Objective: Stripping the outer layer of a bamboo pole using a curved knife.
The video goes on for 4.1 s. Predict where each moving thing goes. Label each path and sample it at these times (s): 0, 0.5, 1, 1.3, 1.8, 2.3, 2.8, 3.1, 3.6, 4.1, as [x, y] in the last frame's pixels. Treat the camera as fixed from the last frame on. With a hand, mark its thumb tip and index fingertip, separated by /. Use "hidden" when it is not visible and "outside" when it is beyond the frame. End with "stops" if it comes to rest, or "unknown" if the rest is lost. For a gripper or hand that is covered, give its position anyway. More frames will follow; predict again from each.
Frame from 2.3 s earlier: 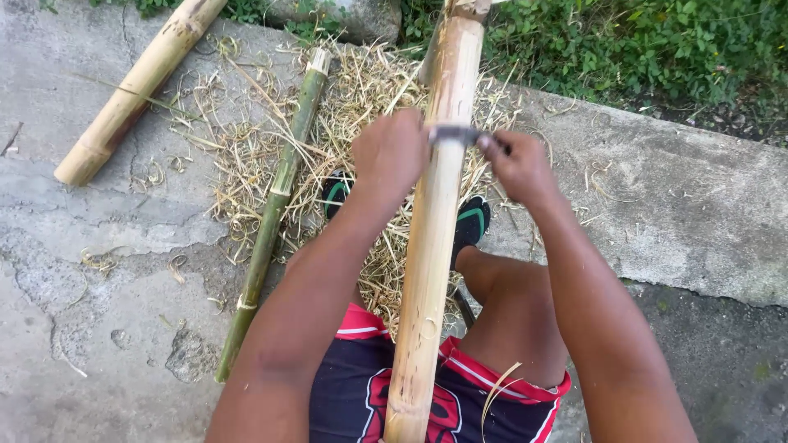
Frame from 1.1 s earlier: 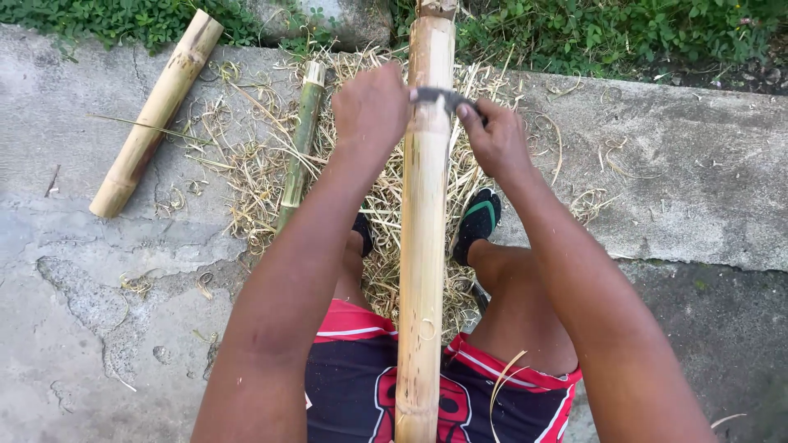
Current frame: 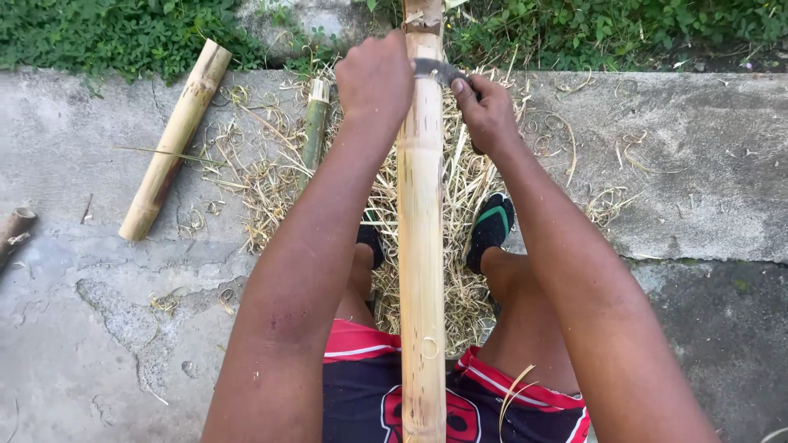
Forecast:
curved knife: [448, 73] [442, 205] [438, 66] [428, 44] [430, 98] [437, 142] [416, 42] [426, 89] [433, 142] [413, 26]
left hand: [407, 57]/[393, 52] [402, 209]/[384, 212] [387, 65]/[375, 69] [388, 49]/[376, 54] [392, 87]/[379, 95] [392, 145]/[386, 150] [381, 49]/[371, 56] [389, 95]/[381, 107] [395, 146]/[384, 152] [380, 37]/[373, 49]
right hand: [456, 80]/[455, 100] [450, 202]/[462, 219] [445, 70]/[464, 88] [439, 50]/[466, 67] [444, 104]/[467, 126] [453, 146]/[473, 160] [429, 42]/[462, 56] [439, 94]/[461, 107] [446, 147]/[468, 161] [420, 34]/[457, 45]

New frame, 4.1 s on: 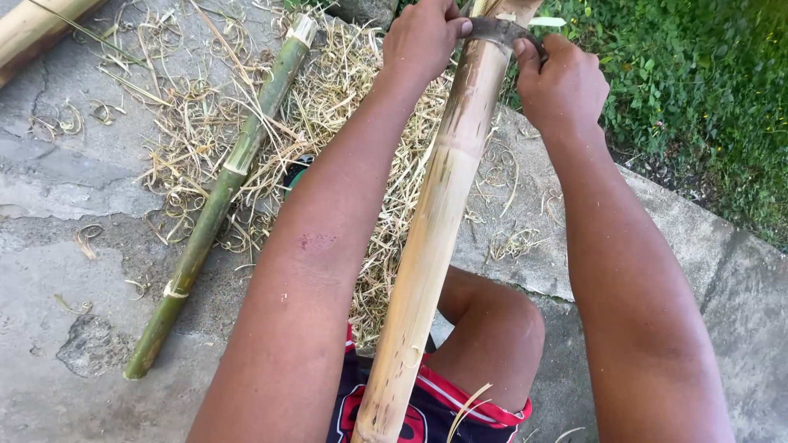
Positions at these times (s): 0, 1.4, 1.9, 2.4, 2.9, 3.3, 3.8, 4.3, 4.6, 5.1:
curved knife: [508, 32] [504, 52] [473, 183] [515, 44] [493, 94] [454, 223] [487, 124] [463, 209] [449, 282] [545, 255]
long pale bamboo pole: [433, 224] [433, 224] [433, 224] [433, 224] [433, 224] [433, 224] [433, 224] [433, 224] [433, 224] [445, 248]
left hand: [469, 24]/[452, 31] [468, 36]/[448, 40] [430, 183]/[413, 196] [478, 28]/[459, 32] [460, 79]/[439, 81] [411, 213]/[397, 223] [451, 113]/[435, 115] [419, 191]/[409, 196] [398, 281]/[393, 278] [463, 285]/[427, 264]
right hand: [519, 42]/[538, 69] [515, 60]/[532, 88] [486, 191]/[505, 206] [526, 54]/[538, 83] [506, 105]/[515, 132] [465, 228]/[477, 241] [498, 137]/[509, 150] [476, 221]/[486, 231] [472, 300]/[467, 306] [548, 276]/[526, 290]

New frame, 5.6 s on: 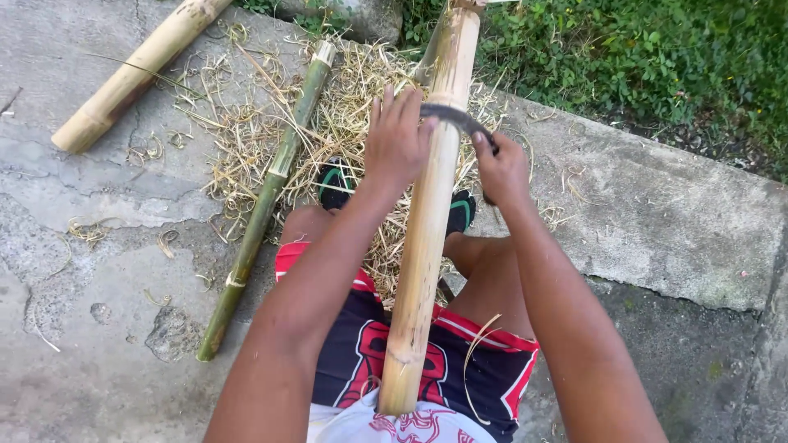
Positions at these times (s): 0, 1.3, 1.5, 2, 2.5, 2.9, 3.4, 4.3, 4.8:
curved knife: [465, 121] [466, 38] [462, 64] [450, 144] [463, 104] [457, 131] [459, 112] [466, 102] [449, 191]
left hand: [431, 116]/[415, 90] [429, 28]/[416, 35] [427, 52]/[412, 60] [412, 131]/[400, 138] [431, 91]/[417, 94] [421, 118]/[410, 123] [425, 104]/[411, 112] [435, 90]/[419, 89] [416, 185]/[396, 184]
right hand: [478, 136]/[484, 154] [475, 45]/[486, 67] [472, 72]/[477, 93] [461, 153]/[472, 177] [472, 115]/[480, 137] [466, 142]/[477, 162] [467, 121]/[477, 140] [474, 117]/[482, 136] [460, 199]/[471, 212]

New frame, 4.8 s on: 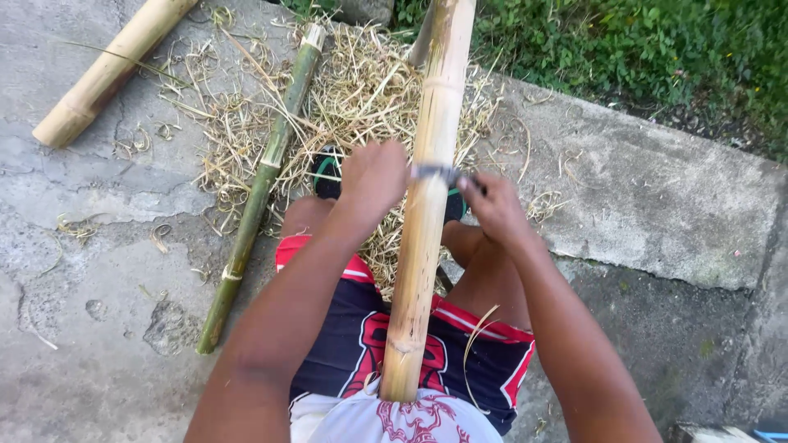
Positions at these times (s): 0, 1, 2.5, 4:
curved knife: [448, 175] outside outside [435, 193]
left hand: [414, 170]/[393, 169] outside outside [384, 186]/[381, 189]
right hand: [461, 184]/[471, 195] outside/[490, 18] outside/[494, 13] [449, 201]/[466, 216]

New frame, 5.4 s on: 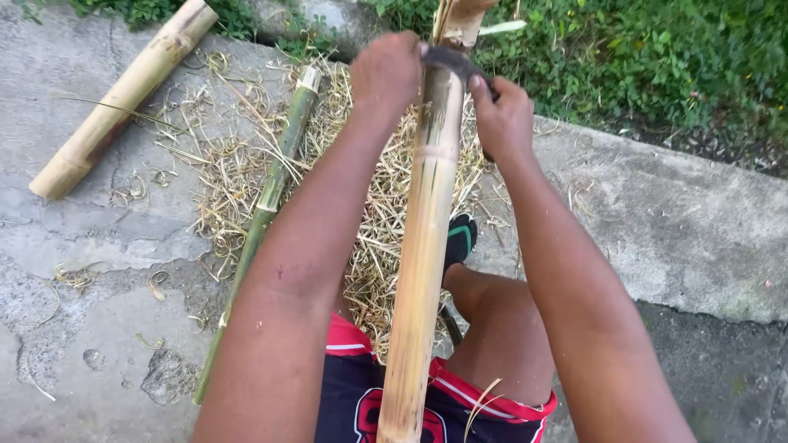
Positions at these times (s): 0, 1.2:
curved knife: [463, 65] [437, 207]
left hand: [421, 42]/[412, 60] [396, 206]/[388, 213]
right hand: [476, 80]/[480, 103] [449, 215]/[460, 226]

